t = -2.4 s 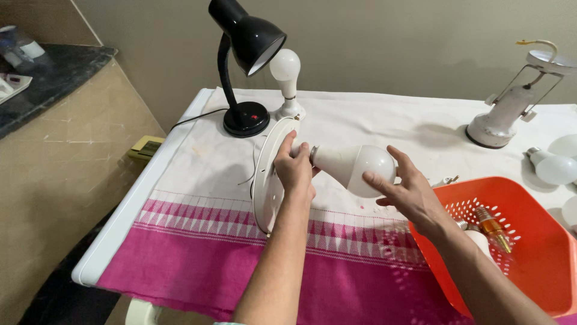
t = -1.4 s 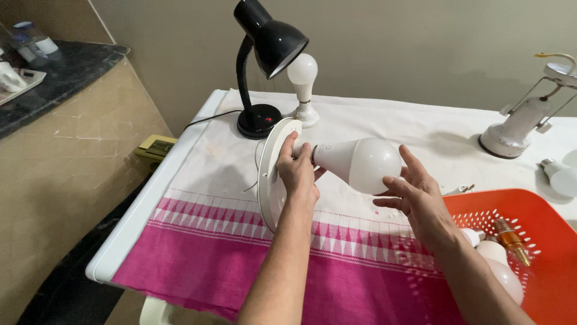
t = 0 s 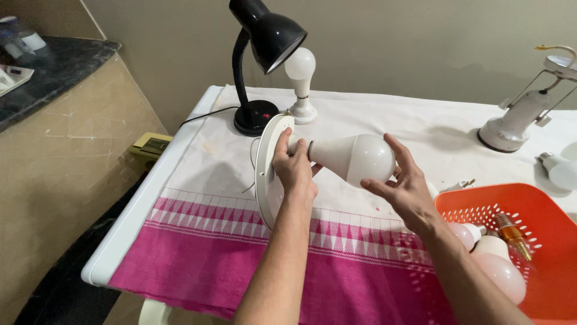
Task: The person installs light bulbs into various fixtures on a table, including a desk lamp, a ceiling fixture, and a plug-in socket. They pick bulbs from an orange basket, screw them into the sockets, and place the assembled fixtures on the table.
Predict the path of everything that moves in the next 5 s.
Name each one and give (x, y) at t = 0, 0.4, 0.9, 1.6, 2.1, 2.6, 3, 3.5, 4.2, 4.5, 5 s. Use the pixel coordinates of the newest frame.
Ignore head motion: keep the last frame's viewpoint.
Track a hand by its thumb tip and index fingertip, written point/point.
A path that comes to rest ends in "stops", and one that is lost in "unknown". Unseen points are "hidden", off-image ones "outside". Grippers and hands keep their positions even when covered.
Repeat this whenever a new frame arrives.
white half-round light fixture: (269, 173) (269, 172) (268, 172) (268, 174) (266, 173) (267, 174) (275, 174) (282, 178) (278, 177) (256, 176) (253, 180)
large white bulb: (358, 159) (358, 161) (357, 160) (346, 161) (355, 160) (355, 162) (345, 162) (374, 184) (366, 182) (343, 160) (333, 150)
left hand: (302, 140)/(290, 126) (302, 140)/(292, 127) (303, 141)/(292, 127) (303, 141)/(293, 128) (300, 140)/(289, 128) (301, 142)/(292, 127) (310, 142)/(298, 129) (322, 147)/(311, 134) (316, 144)/(302, 132) (289, 141)/(276, 134) (237, 186)/(203, 177)
right hand: (360, 184)/(387, 136) (359, 185)/(389, 138) (365, 176)/(391, 140) (345, 201)/(332, 138) (359, 201)/(382, 135) (356, 198)/(368, 136) (335, 197)/(340, 145) (347, 182)/(349, 168) (340, 182)/(350, 164) (353, 194)/(378, 124) (314, 171)/(349, 123)

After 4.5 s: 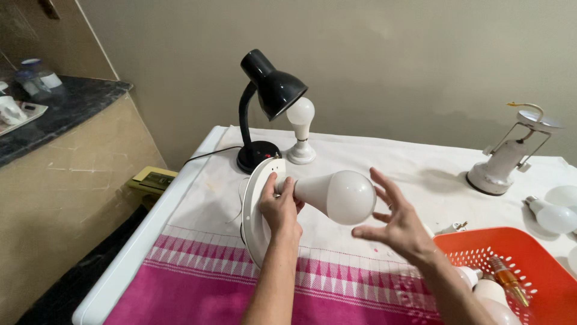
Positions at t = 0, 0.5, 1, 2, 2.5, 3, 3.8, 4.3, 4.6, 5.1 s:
white half-round light fixture: (257, 212) (258, 217) (197, 225) (198, 224) (193, 222) stops
large white bulb: (339, 195) (322, 186) (225, 164) (180, 180) stops
white two-pin plug-in socket: (451, 229) (451, 229) (451, 229) (451, 229) (451, 229) (451, 229) (448, 227) (460, 195) (481, 194) (388, 241)
left hand: (290, 179)/(276, 172) (238, 221)/(205, 213) (175, 224)/(172, 216) (182, 243)/(184, 231) (339, 247)/(336, 236) (347, 256)/(340, 244) (352, 257)/(344, 243) (352, 253)/(345, 240) (347, 241)/(341, 232) (395, 260)/(392, 223)
right hand: (351, 232)/(372, 167) (314, 209)/(345, 165) (208, 180)/(222, 136) (277, 244)/(283, 206) (406, 269)/(415, 230) (538, 224)/(542, 203) (440, 227)/(434, 223) (466, 193)/(458, 193) (480, 193)/(469, 189) (385, 243)/(375, 229)

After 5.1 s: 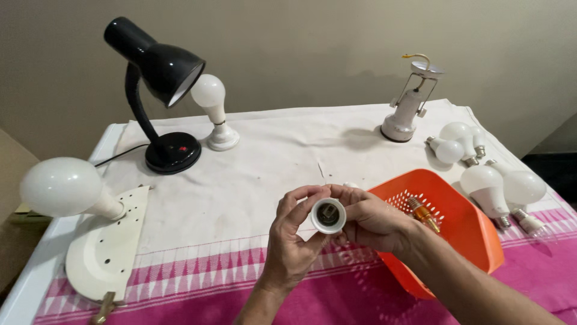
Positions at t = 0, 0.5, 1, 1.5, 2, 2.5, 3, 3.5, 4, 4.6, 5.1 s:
white two-pin plug-in socket: (328, 215) (286, 215) (300, 207) (313, 197) (303, 186) (301, 189) (293, 184) (272, 178) (255, 181) (251, 186) (252, 187)
large white bulb: (409, 251) (409, 251) (409, 251) (406, 257) (403, 262) (426, 241) (471, 202) (328, 181) (306, 182) (298, 187) (299, 186)
left hand: (338, 229)/(329, 193) (291, 220)/(290, 192) (283, 206)/(303, 205) (292, 191)/(305, 195) (280, 180)/(298, 182) (280, 183)/(297, 185) (272, 179)/(292, 182) (254, 172)/(274, 176) (245, 174)/(256, 175) (240, 179)/(252, 181) (243, 179)/(252, 182)
right hand: (326, 214)/(315, 202) (288, 228)/(294, 195) (299, 221)/(305, 195) (344, 230)/(347, 190) (399, 284)/(398, 248) (435, 251)/(417, 220) (457, 229)/(468, 168) (333, 213)/(335, 157) (304, 204)/(320, 154) (304, 197)/(321, 157) (303, 215)/(310, 155)

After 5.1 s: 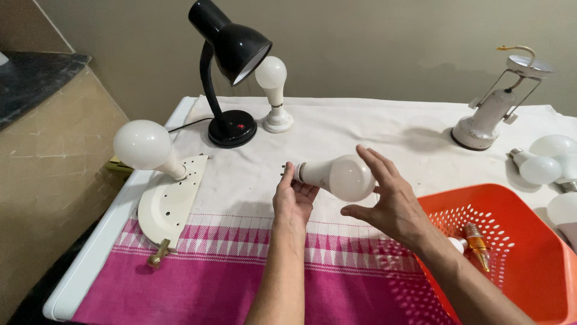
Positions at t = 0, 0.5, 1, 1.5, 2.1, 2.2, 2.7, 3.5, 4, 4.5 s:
white two-pin plug-in socket: (295, 172) (297, 171) (297, 170) (296, 170) (296, 169) (298, 170) (297, 167) (299, 168) (302, 170) (253, 160)
large white bulb: (342, 177) (345, 178) (346, 178) (344, 177) (344, 173) (345, 175) (344, 173) (347, 176) (349, 179) (290, 178)
left hand: (288, 163)/(298, 168) (290, 163)/(300, 167) (290, 162)/(297, 165) (288, 162)/(298, 166) (290, 161)/(296, 164) (289, 162)/(296, 164) (290, 160)/(296, 161) (292, 161)/(298, 162) (296, 163)/(300, 163) (244, 157)/(256, 160)
right hand: (341, 208)/(358, 147) (343, 200)/(359, 148) (348, 187)/(367, 154) (347, 186)/(367, 152) (344, 199)/(359, 143) (349, 186)/(365, 150) (360, 170)/(369, 155) (344, 200)/(367, 141) (349, 208)/(350, 157) (296, 201)/(300, 159)

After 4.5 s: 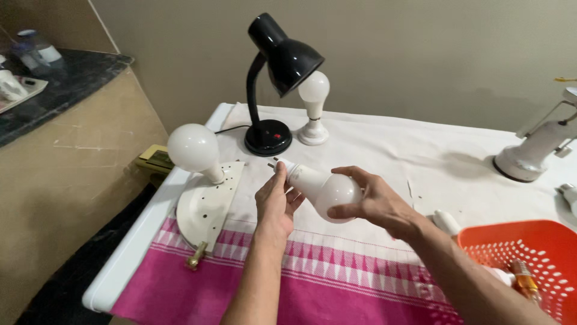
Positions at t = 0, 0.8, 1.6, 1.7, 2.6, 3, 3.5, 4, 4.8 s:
white two-pin plug-in socket: (288, 170) (247, 179) stops
large white bulb: (329, 192) (246, 205) (236, 210) stops
cream socket adapter: (446, 222) (446, 222) (423, 220) (427, 220) (353, 204) (363, 199) (356, 195) (359, 191) (344, 181)
small white bulb: (501, 277) (501, 277) (501, 277) (501, 277) (501, 277) (446, 244) (468, 222) (491, 210) (418, 197)
orange plastic basket: (523, 271) (523, 271) (523, 271) (481, 312) (482, 237) (500, 237) stops
left hand: (280, 166)/(290, 170) (228, 203)/(234, 188) (435, 224)/(404, 231) (441, 230)/(405, 227) (331, 195)/(346, 198) (343, 188)/(355, 193) (336, 185)/(347, 189) (339, 182)/(352, 183) (323, 171)/(339, 174)
right hand: (333, 216)/(336, 173) (257, 207)/(273, 209) (482, 236)/(471, 208) (491, 241)/(465, 215) (474, 191)/(464, 166) (438, 254)/(418, 233) (455, 239)/(440, 216) (492, 215)/(476, 195) (380, 215)/(387, 179)

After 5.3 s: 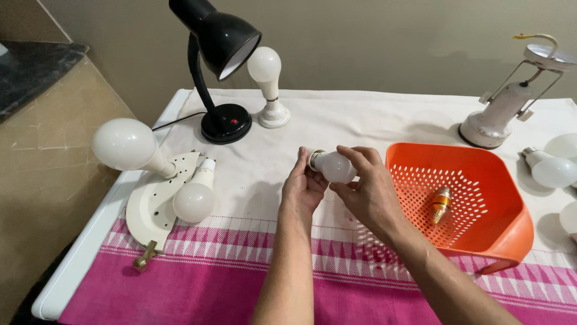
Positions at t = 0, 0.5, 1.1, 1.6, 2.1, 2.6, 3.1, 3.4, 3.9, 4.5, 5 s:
cream socket adapter: (315, 160) (311, 163) (312, 164) (311, 166) (311, 165) (309, 166) (300, 158) stops
left hand: (300, 149)/(314, 153) (298, 153)/(312, 158) (300, 153)/(311, 157) (300, 152)/(312, 159) (298, 155)/(309, 159) (297, 156)/(309, 160) (298, 151)/(304, 152) (300, 151)/(301, 152) (297, 152)/(302, 155) stops
right hand: (334, 185)/(339, 145) (322, 186)/(332, 146) (325, 183)/(340, 150) (324, 187)/(339, 150) (323, 181)/(346, 154) (328, 192)/(332, 148) (339, 175)/(338, 145) (335, 176)/(343, 140) (335, 181)/(334, 138) (335, 181)/(339, 144) (336, 188)/(335, 140)

